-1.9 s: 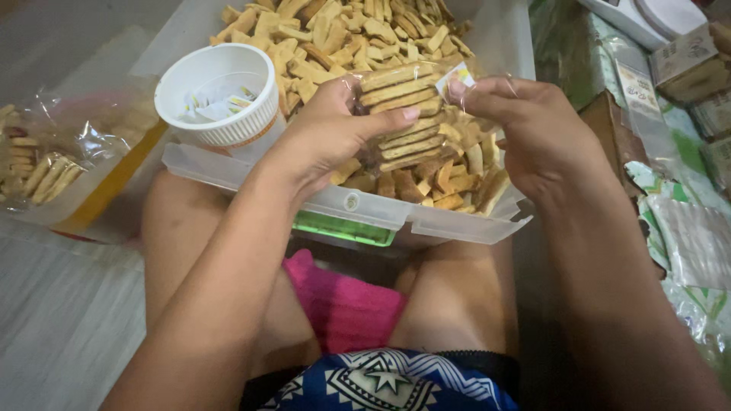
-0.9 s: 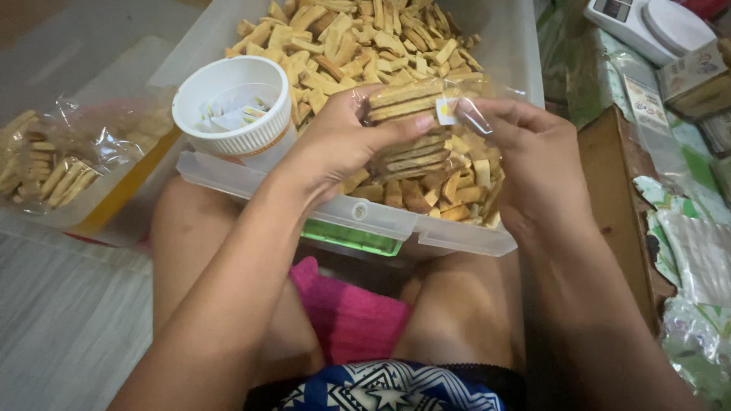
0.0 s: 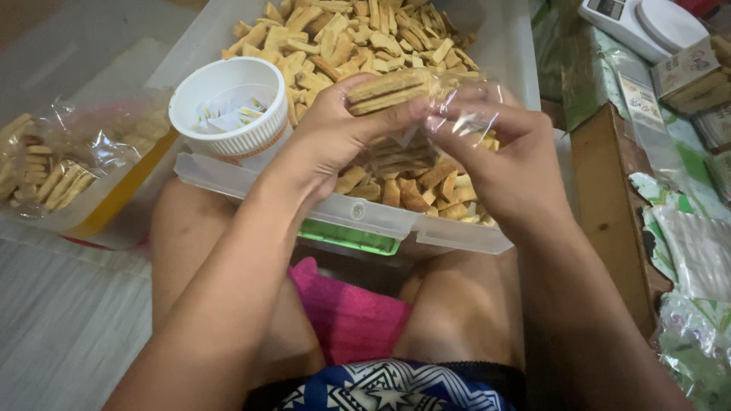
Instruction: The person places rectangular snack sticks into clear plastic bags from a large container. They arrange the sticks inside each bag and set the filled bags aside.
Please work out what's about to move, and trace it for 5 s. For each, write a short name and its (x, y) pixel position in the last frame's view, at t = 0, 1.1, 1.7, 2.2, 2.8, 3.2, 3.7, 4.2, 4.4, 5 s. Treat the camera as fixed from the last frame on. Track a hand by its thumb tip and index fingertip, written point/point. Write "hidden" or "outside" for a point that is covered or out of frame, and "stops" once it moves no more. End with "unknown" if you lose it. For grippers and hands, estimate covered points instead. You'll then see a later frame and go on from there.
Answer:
clear bag filled with stacked snack sticks: (400, 114) hidden hidden (123, 92) stops
clear plastic bag: hidden hidden hidden (684, 252) (483, 88) (421, 133) (427, 136) (425, 152) (410, 144) (471, 92)
left hand: (417, 105)/(411, 89) (302, 24)/outside (310, 51)/(303, 15) (461, 121)/(457, 58) (464, 116)/(466, 108) (404, 66)/(419, 78) (426, 83)/(430, 99) (432, 120)/(430, 99) (445, 98)/(435, 103) (438, 98)/(437, 102)
right hand: (439, 128)/(436, 114) (618, 84)/(620, 51) (660, 227)/(671, 241) (679, 211)/(675, 218) (527, 39)/(515, 41) (471, 112)/(472, 93) (461, 106)/(453, 128) (447, 143)/(457, 116) (463, 147)/(472, 129) (561, 92)/(557, 85)

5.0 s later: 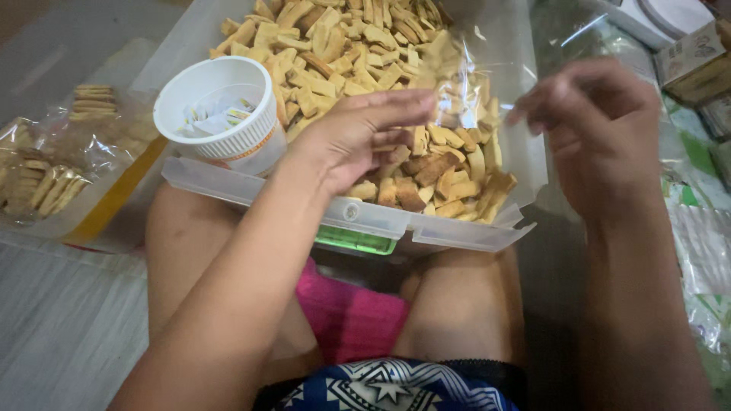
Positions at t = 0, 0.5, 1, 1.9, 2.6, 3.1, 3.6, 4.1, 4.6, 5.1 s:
clear plastic bag: (459, 91) (446, 62) (404, 60) (432, 81) (440, 77) (457, 89) (443, 85) (455, 88) (453, 94) (433, 61)
rectangular snack stick: hidden hidden hidden (536, 58) (539, 77) (472, 101) (460, 112) (432, 129) (445, 139) (435, 100)
left hand: (426, 98)/(427, 102) (399, 72)/(405, 96) (368, 61)/(380, 85) (397, 62)/(407, 93) (411, 74)/(419, 92) (420, 82)/(430, 87) (428, 93)/(440, 91) (432, 95)/(446, 88) (439, 130)/(447, 109) (414, 95)/(422, 80)
right hand: (549, 90)/(546, 82) (538, 48)/(520, 49) (442, 86)/(450, 68) (558, 77)/(569, 45) (569, 86)/(578, 67) (507, 109)/(506, 82) (484, 140)/(490, 113) (464, 147)/(462, 122) (478, 152)/(473, 132) (447, 111)/(446, 89)

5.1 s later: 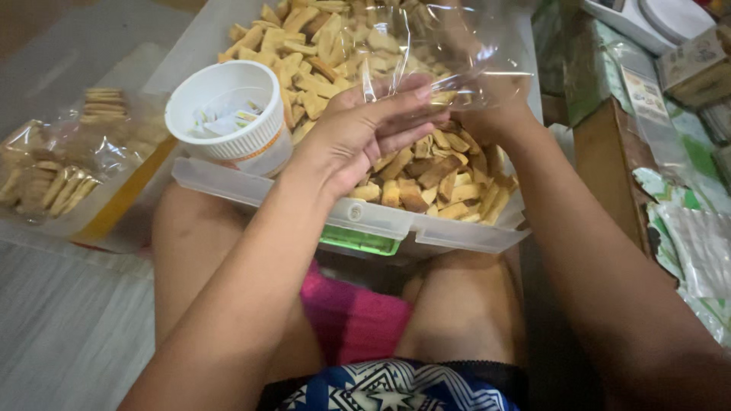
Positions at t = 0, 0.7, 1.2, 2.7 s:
clear plastic bag: (434, 59) (447, 80) (457, 94) (452, 87)
rectangular snack stick: (436, 98) (445, 133) (439, 145) (452, 143)
rectangular snack stick: hidden (485, 83) (435, 127) (455, 129)
left hand: (415, 93)/(423, 79) (436, 118)/(443, 95) (441, 124)/(449, 114) (448, 120)/(454, 113)
right hand: (448, 109)/(448, 88) (521, 93)/(525, 75) (474, 147)/(470, 127) (506, 98)/(525, 70)

